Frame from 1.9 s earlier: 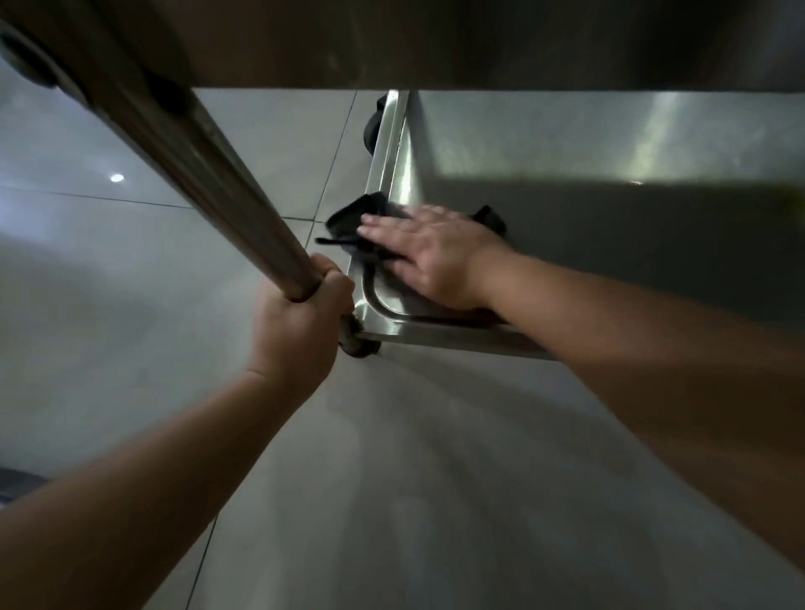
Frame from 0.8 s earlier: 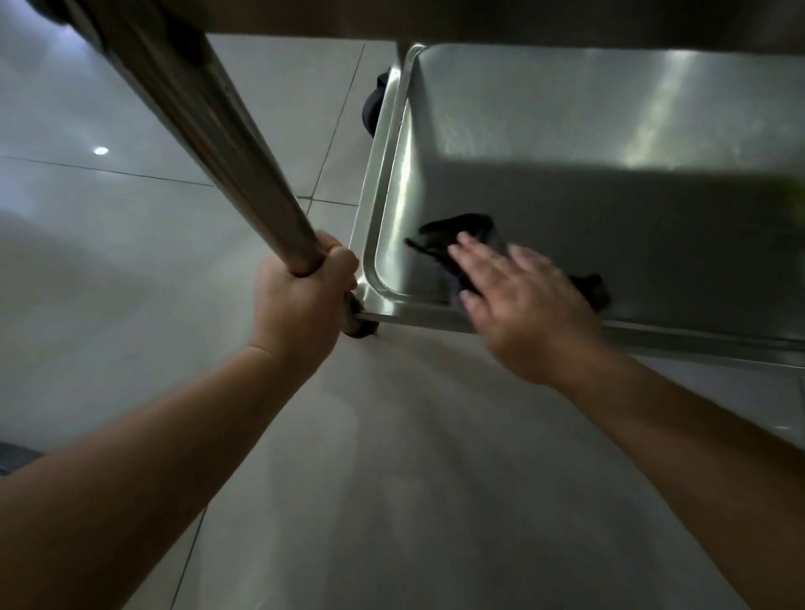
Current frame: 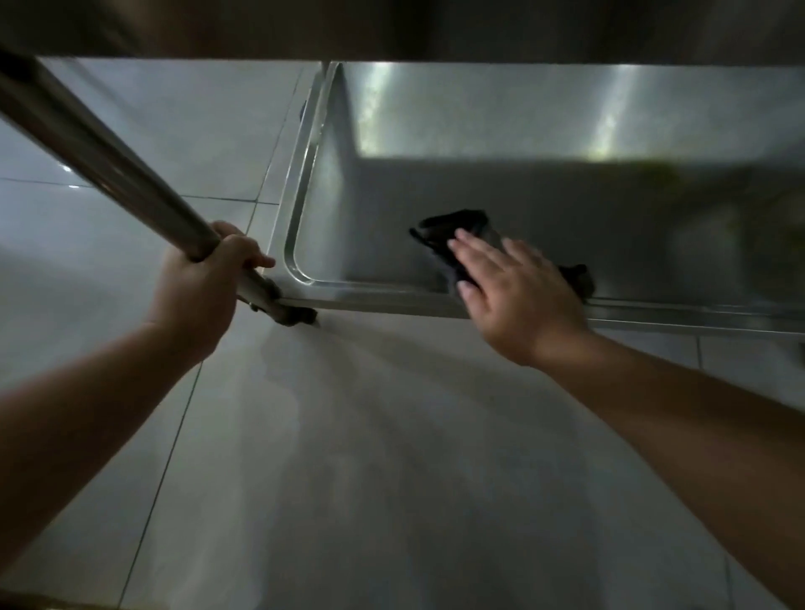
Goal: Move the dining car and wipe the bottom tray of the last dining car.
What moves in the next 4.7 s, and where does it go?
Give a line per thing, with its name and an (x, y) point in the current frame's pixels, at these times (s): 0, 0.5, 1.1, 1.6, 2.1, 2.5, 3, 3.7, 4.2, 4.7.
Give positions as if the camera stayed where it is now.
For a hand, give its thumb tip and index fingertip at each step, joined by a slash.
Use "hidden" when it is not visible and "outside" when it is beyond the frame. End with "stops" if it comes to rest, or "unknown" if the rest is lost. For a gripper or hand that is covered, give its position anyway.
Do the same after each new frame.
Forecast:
dark cleaning cloth: (475, 249) (494, 238) (771, 157) (612, 109) (520, 199) outside (716, 250) outside (684, 193) outside
left hand: (254, 246)/(253, 253) (384, 340)/(364, 354) (473, 260)/(448, 222) (473, 260)/(449, 218) (475, 266)/(450, 226) (495, 253)/(464, 222) (631, 240)/(611, 206) (641, 253)/(607, 212) (644, 262)/(604, 214) (648, 257)/(610, 212)
right hand: (465, 282)/(460, 240) (484, 271)/(476, 229) (730, 174)/(755, 156) (589, 132)/(597, 99) (507, 228)/(490, 189) outside (711, 288)/(696, 240) outside (670, 218)/(653, 181) outside

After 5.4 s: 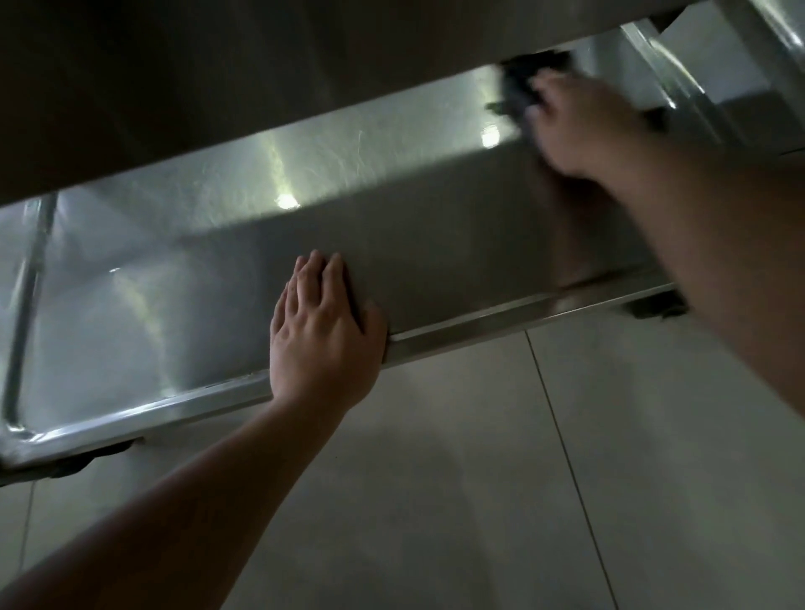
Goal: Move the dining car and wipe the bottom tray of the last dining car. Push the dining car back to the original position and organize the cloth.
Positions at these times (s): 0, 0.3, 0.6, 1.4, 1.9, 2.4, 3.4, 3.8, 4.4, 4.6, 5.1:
dark cleaning cloth: (547, 88) (682, 150) (545, 250) (663, 232) (446, 310) (294, 350) outside hidden hidden hidden hidden
left hand: (368, 298)/(330, 254) (371, 298)/(334, 258) (368, 295)/(333, 256) (368, 299)/(332, 256) (361, 297)/(332, 252) (213, 376)/(203, 335) outside/(134, 596) unknown
right hand: (530, 107)/(541, 81) (658, 174)/(677, 141) (529, 289)/(535, 249) (659, 254)/(665, 232) (433, 357)/(442, 311) (290, 399)/(277, 346) outside unknown

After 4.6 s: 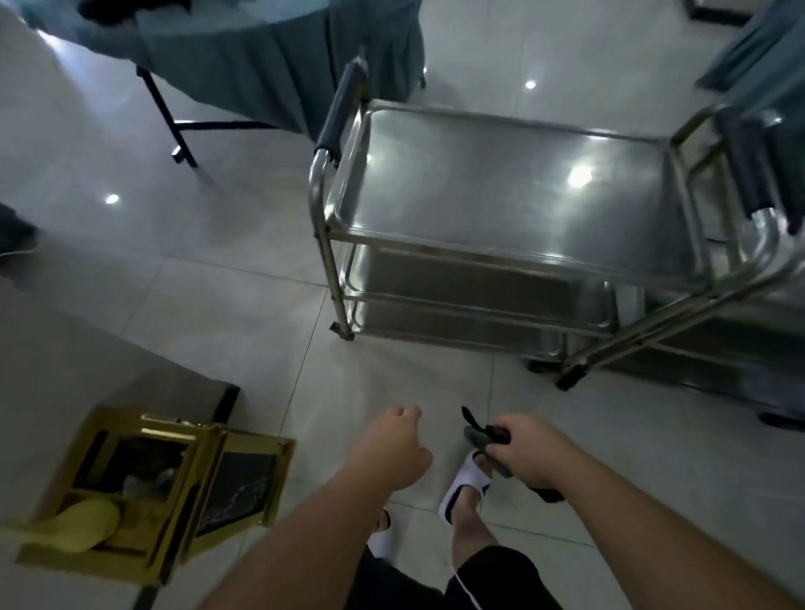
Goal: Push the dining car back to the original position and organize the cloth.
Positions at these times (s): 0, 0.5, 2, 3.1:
dark cleaning cloth: (497, 447) (640, 462) outside (783, 214)
left hand: (424, 447)/(418, 408) (536, 442)/(523, 405) outside (762, 213)/(736, 212)
right hand: (487, 446)/(497, 455) (629, 467)/(634, 402) outside outside/(804, 192)

